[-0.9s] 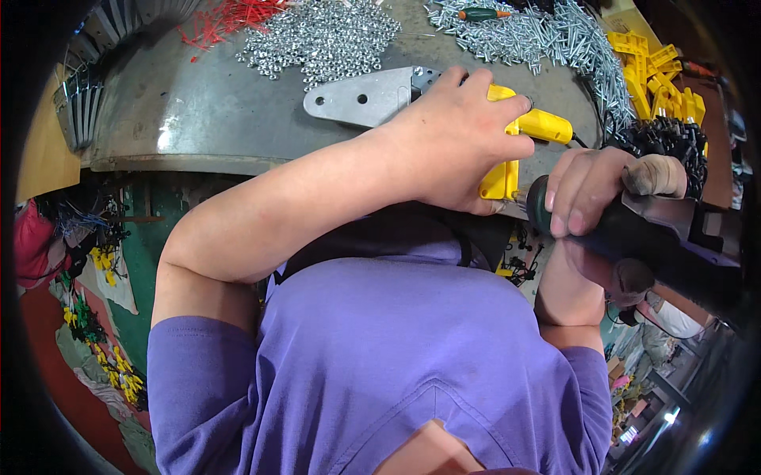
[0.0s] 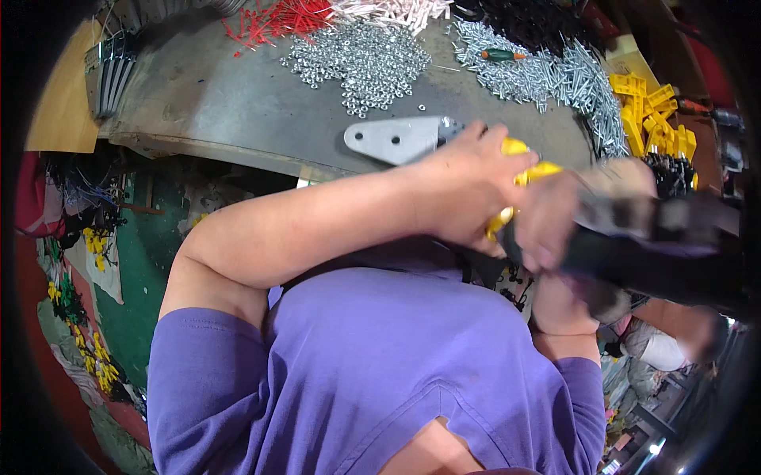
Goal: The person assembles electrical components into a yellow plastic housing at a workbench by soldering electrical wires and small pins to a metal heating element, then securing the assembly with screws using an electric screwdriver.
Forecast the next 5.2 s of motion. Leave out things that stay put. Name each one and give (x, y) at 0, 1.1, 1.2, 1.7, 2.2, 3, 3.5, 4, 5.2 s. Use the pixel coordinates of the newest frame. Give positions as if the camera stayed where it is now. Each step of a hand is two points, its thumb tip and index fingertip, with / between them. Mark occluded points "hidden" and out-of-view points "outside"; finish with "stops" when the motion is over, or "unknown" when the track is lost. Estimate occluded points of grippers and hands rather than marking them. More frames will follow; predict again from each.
yellow plastic housing with metal heating plate: (509, 154) (496, 168) (496, 166) (489, 178) (488, 179) (496, 185) stops
dark green electric screwdriver: (630, 255) (648, 175) (648, 184) (599, 220) (593, 218) (604, 198) stops
left hand: (492, 240)/(525, 202) (480, 264)/(521, 228) (478, 268)/(520, 231) (446, 204)/(469, 132) (450, 203)/(473, 138) (460, 173)/(471, 115) (424, 105)/(450, 90) (427, 120)/(457, 98) (461, 161)/(467, 145)
right hand: (595, 239)/(581, 189) (715, 211)/(694, 137) (703, 216)/(691, 162) (640, 234)/(629, 208) (639, 234)/(627, 208) (643, 208)/(629, 186) (641, 212)/(627, 190) stops

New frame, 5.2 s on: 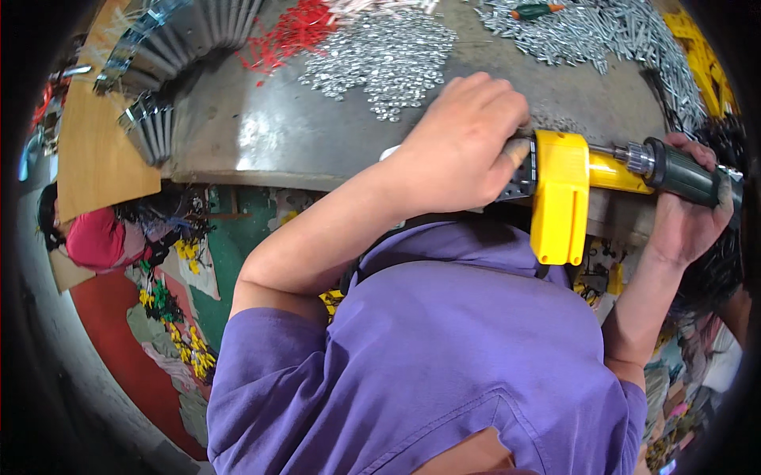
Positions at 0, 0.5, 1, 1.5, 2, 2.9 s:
yellow plastic housing with metal heating plate: (556, 166) (559, 169) (559, 169) (561, 169) (557, 167) (521, 161)
dark green electric screwdriver: (680, 173) (703, 194) (676, 209) (671, 208) (670, 206) hidden
left hand: (514, 146)/(516, 128) (313, 106)/(309, 80) (406, 129)/(392, 97) (498, 183)/(527, 149) (503, 185)/(507, 170) (451, 197)/(463, 132)
right hand: (725, 196)/(712, 164) (745, 213)/(735, 190) (721, 229)/(707, 194) (717, 231)/(704, 196) (712, 229)/(702, 192) (676, 117)/(685, 113)

